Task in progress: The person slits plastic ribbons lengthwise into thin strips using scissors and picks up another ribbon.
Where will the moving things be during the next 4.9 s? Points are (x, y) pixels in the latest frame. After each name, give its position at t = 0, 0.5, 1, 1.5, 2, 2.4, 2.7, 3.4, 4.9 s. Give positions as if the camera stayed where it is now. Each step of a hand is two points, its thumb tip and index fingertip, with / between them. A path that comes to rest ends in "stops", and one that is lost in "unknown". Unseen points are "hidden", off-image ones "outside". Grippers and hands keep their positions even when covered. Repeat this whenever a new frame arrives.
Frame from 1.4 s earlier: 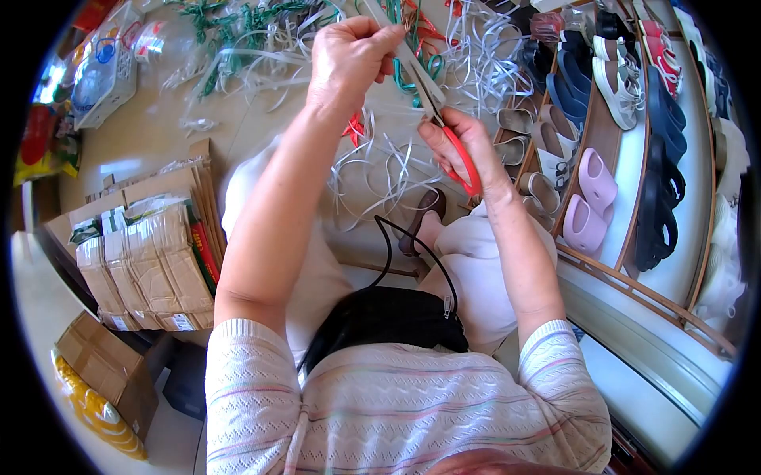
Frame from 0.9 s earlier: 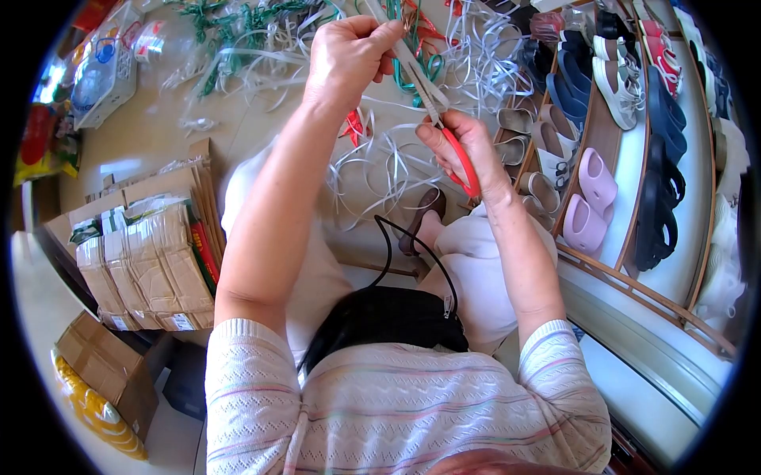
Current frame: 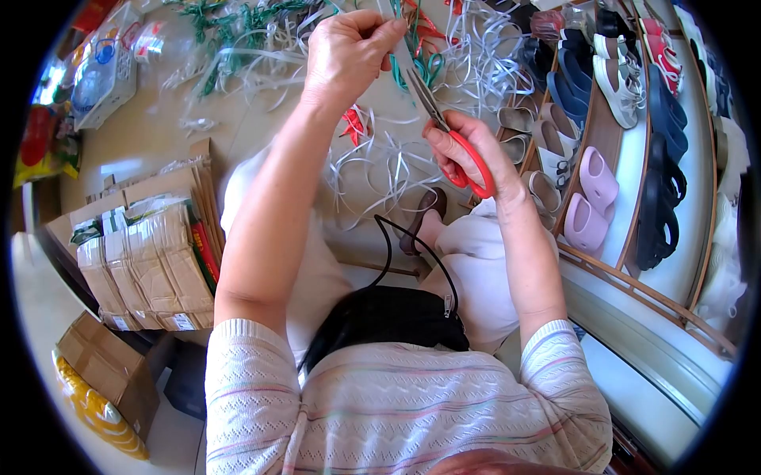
white plastic ribbon: (404, 56) (411, 58) (417, 49) (419, 61) (405, 54) (405, 55) (408, 56) (405, 54) (434, 92)
left hand: (404, 26)/(396, 43) (415, 35)/(407, 53) (421, 44)/(412, 41) (427, 45)/(416, 59) (404, 25)/(398, 39) (407, 29)/(398, 43) (410, 33)/(401, 51) (404, 25)/(394, 43) (427, 64)/(423, 44)
right hand: (429, 136)/(430, 140) (429, 128)/(431, 139) (424, 130)/(443, 121) (437, 122)/(433, 122) (432, 126)/(427, 125) (425, 131)/(425, 136) (425, 127)/(429, 137) (424, 131)/(426, 139) (428, 115)/(432, 131)

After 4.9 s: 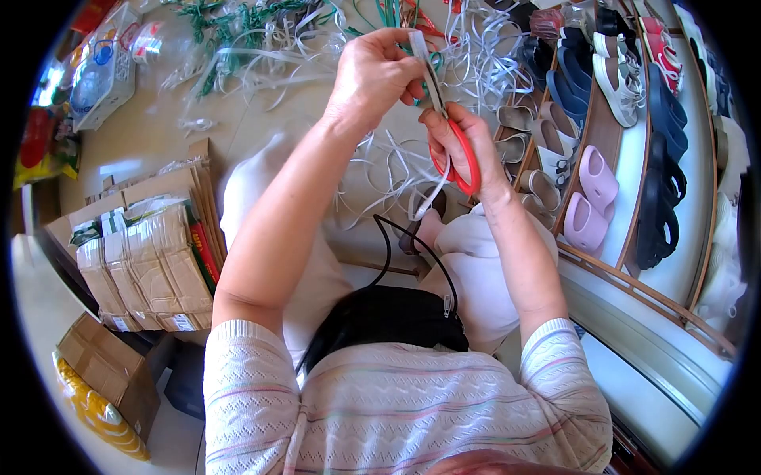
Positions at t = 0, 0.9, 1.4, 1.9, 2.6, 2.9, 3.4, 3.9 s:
red-handled scissors: (445, 115) (449, 105) (444, 105) (479, 99) (514, 92) (502, 85) (470, 82) (519, 88)
white plastic ribbon: (433, 91) (448, 131) (432, 139) hidden hidden hidden hidden hidden
long white plastic ribbon: (271, 55) (271, 55) (271, 55) (271, 55) (271, 55) (271, 55) (275, 53) outside
left hand: (425, 64)/(421, 43) (443, 84)/(436, 50) (433, 91)/(430, 56) (403, 78)/(406, 49) (319, 115)/(314, 108) (310, 95)/(311, 86) (297, 93)/(297, 94) outside
right hand: (427, 115)/(431, 130) (446, 105)/(430, 121) (440, 114)/(431, 133) (478, 103)/(462, 114) (513, 90)/(498, 97) (507, 87)/(489, 95) (472, 83)/(458, 93) (518, 89)/(498, 95)

